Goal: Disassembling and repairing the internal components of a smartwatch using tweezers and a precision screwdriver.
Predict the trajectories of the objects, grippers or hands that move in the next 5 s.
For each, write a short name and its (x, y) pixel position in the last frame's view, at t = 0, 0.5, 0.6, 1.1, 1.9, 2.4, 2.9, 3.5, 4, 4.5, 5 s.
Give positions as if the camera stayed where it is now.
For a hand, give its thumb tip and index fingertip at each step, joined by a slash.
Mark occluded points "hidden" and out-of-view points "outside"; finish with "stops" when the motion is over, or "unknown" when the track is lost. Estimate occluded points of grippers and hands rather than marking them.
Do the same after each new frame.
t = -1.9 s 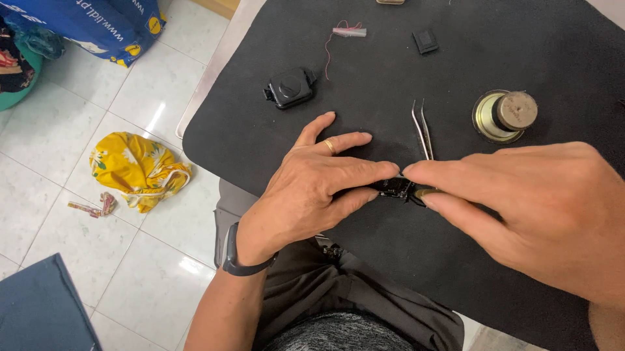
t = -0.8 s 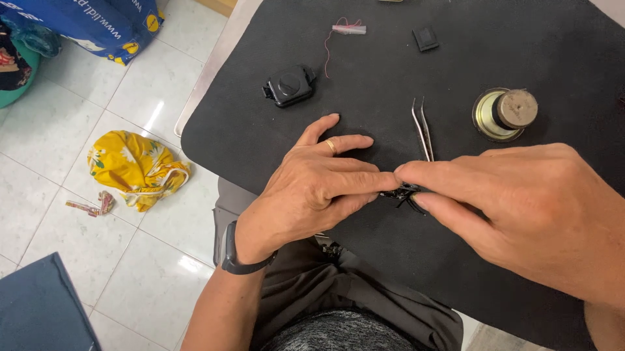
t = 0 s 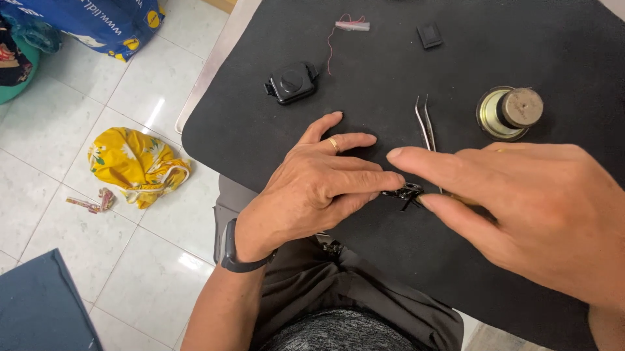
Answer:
opened black smartwatch body: (402, 191) (391, 190) (388, 193) (384, 188) hidden hidden hidden (392, 180) (388, 185) (384, 190) (380, 195)
left hand: (378, 186)/(399, 180) (377, 188)/(396, 177) (378, 186)/(392, 177) (378, 187)/(389, 170) (381, 181)/(394, 167) (381, 184)/(396, 167) (381, 184)/(396, 170) stops
right hand: (429, 191)/(402, 157) (407, 189)/(386, 165) (404, 191)/(386, 174) (392, 186)/(386, 172) (382, 192)/(396, 185) (386, 183)/(385, 175) (406, 213)/(369, 202) (403, 208)/(377, 207) (402, 203)/(370, 204) (398, 199)/(367, 205) (393, 188)/(381, 179)

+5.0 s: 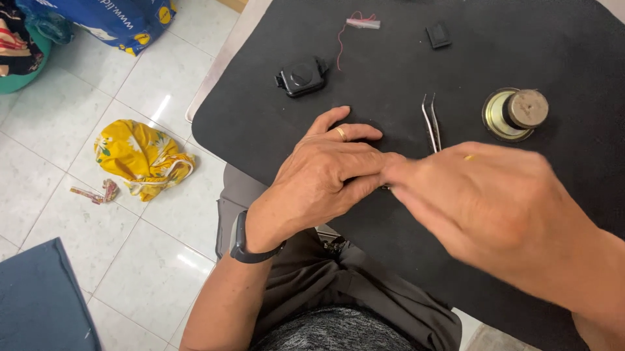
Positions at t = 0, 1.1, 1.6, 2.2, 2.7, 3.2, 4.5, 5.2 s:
left hand: (387, 174)/(399, 163) (386, 176)/(396, 166) (383, 172)/(397, 164) (385, 175)/(394, 167) (386, 174)/(400, 162) (385, 175)/(397, 167) (382, 173)/(398, 165) (379, 174)/(386, 173)
right hand: (400, 177)/(390, 166) (398, 179)/(392, 166) (394, 176)/(387, 165) (391, 175)/(387, 165) (405, 191)/(367, 196) (408, 171)/(390, 163) (400, 179)/(394, 169) (407, 191)/(379, 186)

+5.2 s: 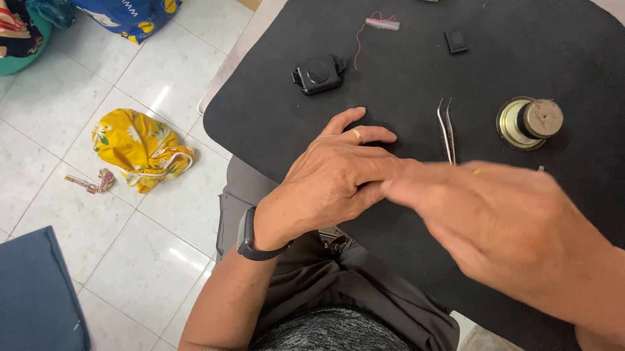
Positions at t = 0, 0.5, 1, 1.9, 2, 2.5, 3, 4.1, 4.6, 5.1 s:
opened black smartwatch body: hidden hidden (403, 188) (411, 185) (405, 182) (411, 175) (418, 186) (436, 193) (434, 194) (420, 199)
brass-colored precision screwdriver: hidden hidden hidden hidden (482, 201) (475, 185) (465, 188) hidden hidden hidden
left hand: (393, 176)/(400, 176) (398, 178)/(417, 167) (399, 178)/(412, 170) (393, 182)/(412, 174) (399, 192)/(404, 173) (402, 198)/(412, 185) (400, 192)/(418, 175) (398, 191)/(430, 190) (398, 192)/(433, 187) (401, 193)/(425, 185)
right hand: (424, 195)/(399, 189) (422, 188)/(401, 179) (415, 187)/(413, 173) (465, 197)/(458, 171) (465, 201)/(455, 170) (470, 179)/(479, 154) (468, 175)/(458, 162) (463, 184)/(461, 174) (450, 186)/(458, 181) (454, 199)/(433, 183)

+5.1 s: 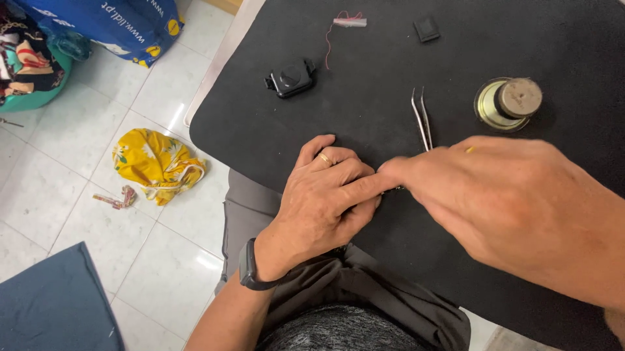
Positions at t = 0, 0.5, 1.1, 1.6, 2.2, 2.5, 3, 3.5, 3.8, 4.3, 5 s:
left hand: (374, 185)/(395, 175) (373, 180)/(396, 169) (369, 183)/(386, 179) (374, 184)/(392, 163) (372, 184)/(392, 169) (368, 187)/(385, 173) (371, 185)/(392, 163) (370, 184)/(390, 168) (369, 182)/(387, 172) (371, 183)/(394, 169) (370, 184)/(384, 176)
right hand: (417, 186)/(392, 172) (403, 173)/(393, 149) (411, 178)/(382, 169) (400, 170)/(400, 163) (405, 168)/(388, 160) (416, 175)/(386, 163) (396, 167)/(396, 159) (394, 170)/(388, 170) (385, 171)/(395, 166) (401, 173)/(385, 156) (417, 191)/(377, 176)

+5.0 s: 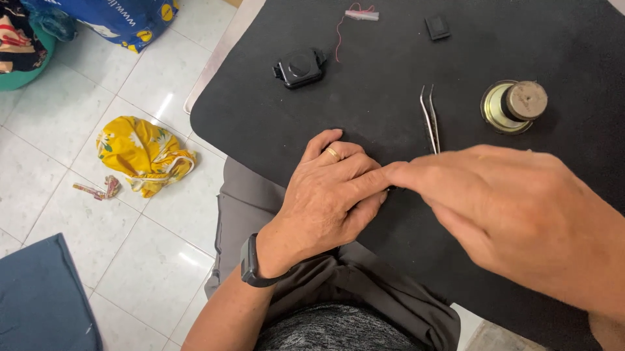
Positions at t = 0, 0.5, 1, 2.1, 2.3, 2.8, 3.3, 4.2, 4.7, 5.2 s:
opened black smartwatch body: (399, 184) (399, 184) (399, 183) (397, 185) (399, 185) (403, 185) (400, 179) (397, 170) stops
brass-colored precision screwdriver: hidden hidden hidden hidden hidden hidden hidden (483, 189) (440, 163) (438, 158)
left hand: (380, 182)/(395, 175) (380, 179)/(403, 163) (382, 179)/(405, 164) (385, 184)/(403, 167) (385, 184)/(391, 177) (393, 180)/(400, 168) (387, 172)/(400, 159) (395, 185)/(391, 151) stops
right hand: (432, 190)/(394, 174) (425, 176)/(405, 164) (413, 170)/(418, 156) (406, 168)/(414, 162) (432, 187)/(394, 173) (431, 178)/(406, 164) (419, 168)/(419, 154) (484, 192)/(467, 164) (456, 155)/(439, 142) (457, 150)/(444, 141)

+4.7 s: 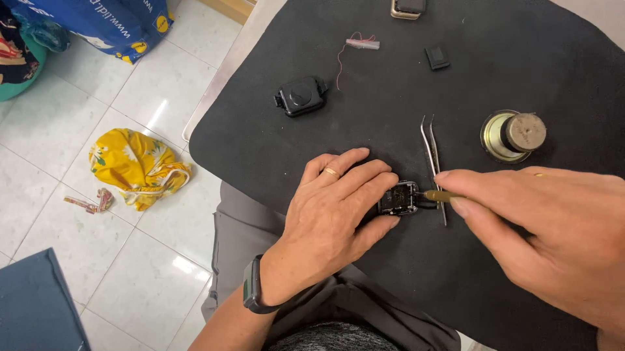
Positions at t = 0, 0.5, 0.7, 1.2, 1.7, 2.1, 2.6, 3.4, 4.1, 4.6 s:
brass-colored precision screwdriver: (445, 197) (443, 193) (440, 190) (442, 189) (442, 189) (440, 189) (436, 188) (420, 170) (413, 179) (423, 172)
left hand: (397, 214)/(394, 179) (398, 214)/(395, 179) (397, 215)/(394, 178) (400, 214)/(395, 178) (399, 213)/(394, 178) (400, 213)/(394, 179) (401, 214)/(394, 180) (399, 215)/(385, 184) (410, 219)/(396, 165) (403, 212)/(387, 182)
right hand: (461, 189)/(444, 176) (462, 185)/(449, 177) (456, 181)/(445, 176) (455, 183)/(447, 173) (455, 182)/(448, 173) (451, 183)/(445, 174) (451, 182)/(444, 172) (425, 161)/(398, 138) (416, 160)/(396, 149) (433, 145)/(420, 126)

